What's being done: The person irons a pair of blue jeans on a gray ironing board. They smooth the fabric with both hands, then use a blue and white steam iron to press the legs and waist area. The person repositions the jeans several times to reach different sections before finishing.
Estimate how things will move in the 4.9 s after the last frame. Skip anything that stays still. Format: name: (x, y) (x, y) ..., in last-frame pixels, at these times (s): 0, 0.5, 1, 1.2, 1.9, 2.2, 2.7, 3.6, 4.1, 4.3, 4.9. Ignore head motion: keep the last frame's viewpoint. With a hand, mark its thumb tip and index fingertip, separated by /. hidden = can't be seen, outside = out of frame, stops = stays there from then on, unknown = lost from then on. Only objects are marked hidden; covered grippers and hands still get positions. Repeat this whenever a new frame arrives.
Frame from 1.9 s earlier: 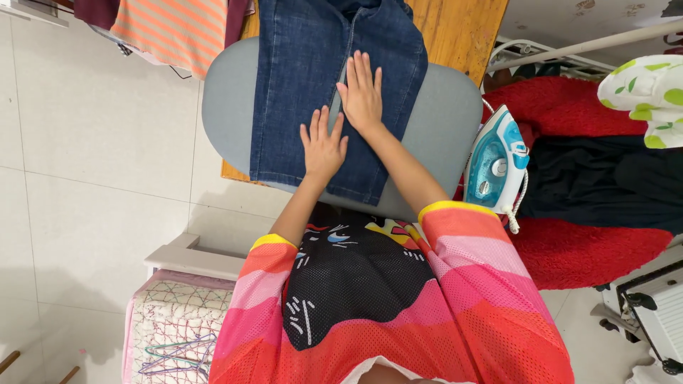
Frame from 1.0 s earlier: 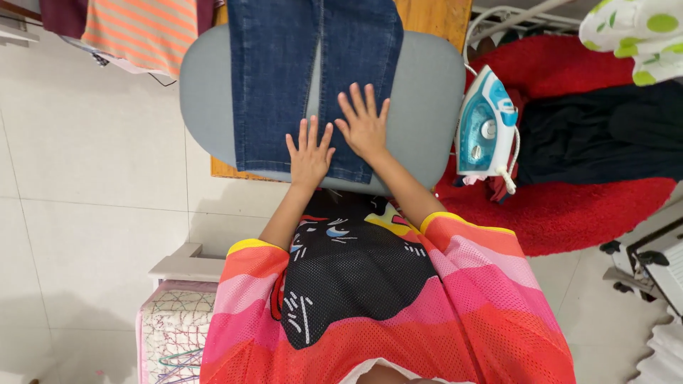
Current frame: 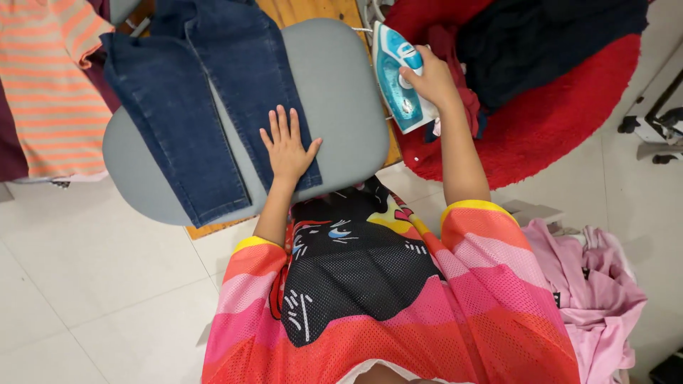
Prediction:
blue and white steam iron: (403, 77) (397, 73) (395, 73) (397, 74) (397, 70) (406, 69) (380, 3) (235, 48) (229, 51) (226, 40) (242, 13)
left hand: (320, 140)/(290, 108) (318, 138)/(289, 108) (318, 138)/(290, 109) (318, 138)/(290, 109) (318, 137)/(290, 109) (320, 137)/(292, 108) (319, 134)/(293, 108) (299, 131)/(265, 115) (294, 138)/(257, 126) (293, 134)/(256, 122) (309, 133)/(271, 143)
right hand: (404, 70)/(415, 46) (398, 62)/(417, 41) (400, 58)/(415, 37) (401, 58)/(418, 37) (394, 65)/(416, 55) (404, 66)/(421, 47) (380, 16)/outside (223, 43)/(235, 19) (221, 46)/(230, 20) (216, 32)/(222, 2) (235, 15)/outside

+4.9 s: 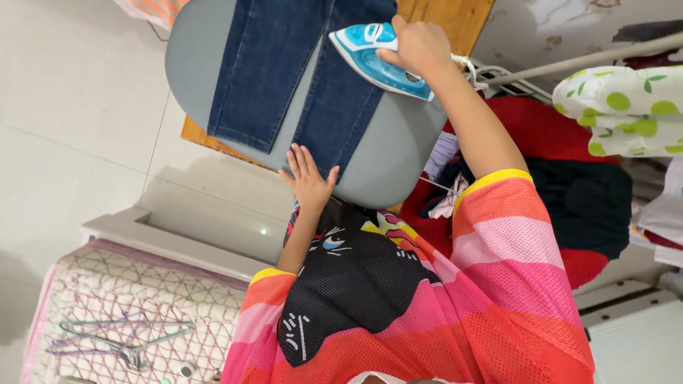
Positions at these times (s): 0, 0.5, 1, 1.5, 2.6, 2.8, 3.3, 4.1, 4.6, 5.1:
blue and white steam iron: (384, 59) (380, 59) (381, 65) (381, 71) (374, 73) (373, 73) (370, 77) (367, 93) (364, 96) (356, 105)
left hand: (337, 168)/(301, 148) (344, 165)/(295, 153) (346, 165)/(299, 151) (333, 165)/(297, 148) (309, 146)/(301, 145) (306, 141)/(300, 142) (308, 144)/(300, 143) (304, 155)/(298, 151) stops
right hand: (378, 54)/(399, 30) (381, 54)/(393, 35) (387, 62)/(395, 43) (395, 68)/(395, 52) (389, 69)/(390, 53) (387, 69)/(388, 53) (382, 76)/(384, 59) (375, 94)/(374, 81) (375, 97)/(370, 82) (367, 106)/(363, 95)

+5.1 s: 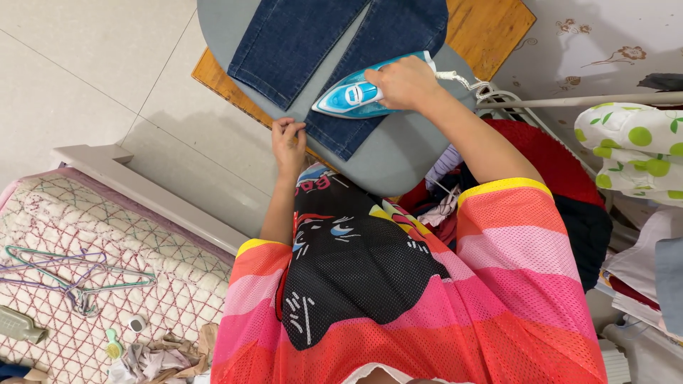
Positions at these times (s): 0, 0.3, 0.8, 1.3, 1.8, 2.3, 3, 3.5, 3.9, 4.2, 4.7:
blue and white steam iron: (370, 92) (367, 92) (363, 93) (363, 96) (366, 102) (362, 123) (364, 134) (359, 124) (358, 125) (366, 125) (366, 127)
left hand: (302, 130)/(303, 126) (303, 131)/(302, 126) (301, 130)/(299, 129) (300, 129)/(297, 129) (304, 125)/(297, 122) (303, 123)/(295, 124) (301, 122)/(293, 123) (299, 120)/(292, 122) (297, 119)/(290, 122) stops
right hand: (381, 95)/(380, 83) (375, 97)/(376, 85) (372, 99)/(371, 85) (373, 102)/(374, 92) (377, 110)/(374, 93) (368, 131)/(371, 113) (369, 141)/(376, 125) (369, 128)/(369, 113) (368, 124)/(370, 116) (373, 127)/(380, 116) (364, 137)/(378, 117)

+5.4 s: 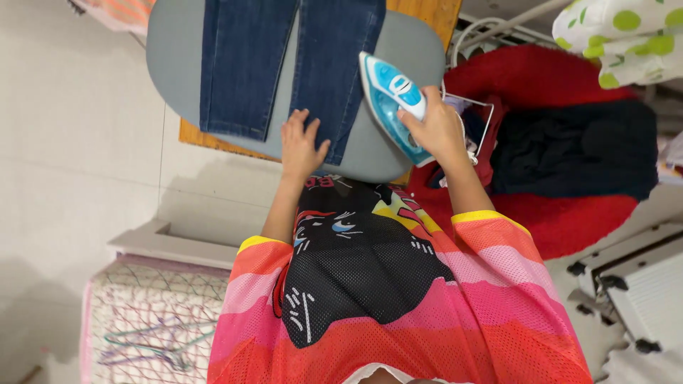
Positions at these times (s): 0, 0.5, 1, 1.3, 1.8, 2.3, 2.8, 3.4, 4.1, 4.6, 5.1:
blue and white steam iron: (398, 107) (390, 140) (360, 145) (362, 150) (369, 172) (367, 171) (366, 166) (359, 127) (354, 113) (349, 111) (351, 94)
left hand: (326, 143)/(317, 122) (295, 108)/(290, 95) (279, 82)/(269, 81) (281, 79)/(271, 81) (283, 74)/(273, 78) (280, 72)/(271, 75) stops
right hand: (401, 112)/(421, 92) (390, 147)/(410, 140) (360, 152)/(387, 138) (361, 155)/(385, 146) (362, 183)/(380, 166) (358, 182)/(376, 165) (356, 175)/(375, 156) (357, 131)/(381, 124) (352, 111)/(376, 106) (347, 110)/(371, 104) (350, 91)/(376, 89)

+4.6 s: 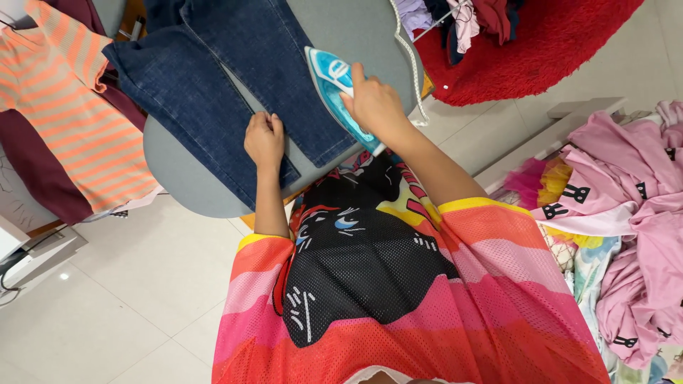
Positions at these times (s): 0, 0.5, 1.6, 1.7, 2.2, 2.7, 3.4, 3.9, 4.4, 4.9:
blue and white steam iron: (345, 94) (334, 79) (350, 94) (346, 90) (322, 57) (312, 41) (342, 84) (347, 92) (253, 87) (234, 134)
left hand: (274, 115)/(272, 125) (276, 118)/(272, 127) (274, 108)/(271, 118) (274, 108)/(271, 117) (277, 111)/(274, 118) (279, 110)/(276, 118) (280, 107)/(277, 116) (280, 109)/(276, 117) (233, 167)/(222, 165) (263, 181)/(266, 184)
right hand: (342, 95)/(356, 69) (330, 79)/(348, 53) (349, 97)/(365, 72) (345, 93)/(362, 67) (316, 50)/(335, 24) (301, 20)/(317, 1) (341, 86)/(358, 57) (347, 93)/(362, 66) (258, 89)/(256, 54) (227, 140)/(213, 118)

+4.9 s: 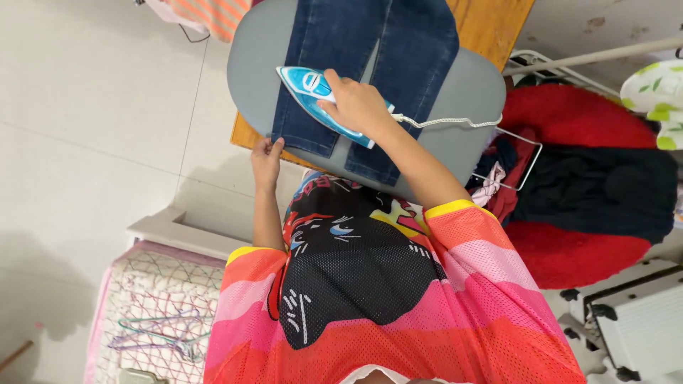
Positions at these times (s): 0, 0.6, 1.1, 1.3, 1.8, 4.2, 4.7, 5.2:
blue and white steam iron: (330, 103) (325, 115) (329, 104) (328, 109) (330, 97) hidden (331, 43) (322, 56)
left hand: (281, 140)/(277, 142) (280, 138)/(281, 142) (283, 135)/(283, 140) (283, 133)/(284, 140) (277, 127)/(273, 131) (279, 112)/(268, 108) (277, 122)/(266, 126) (278, 130)/(264, 132)
right hand: (320, 102)/(329, 75) (321, 132)/(314, 104) (320, 109)/(335, 89) (321, 116)/(333, 94) (318, 96)/(336, 79) unknown

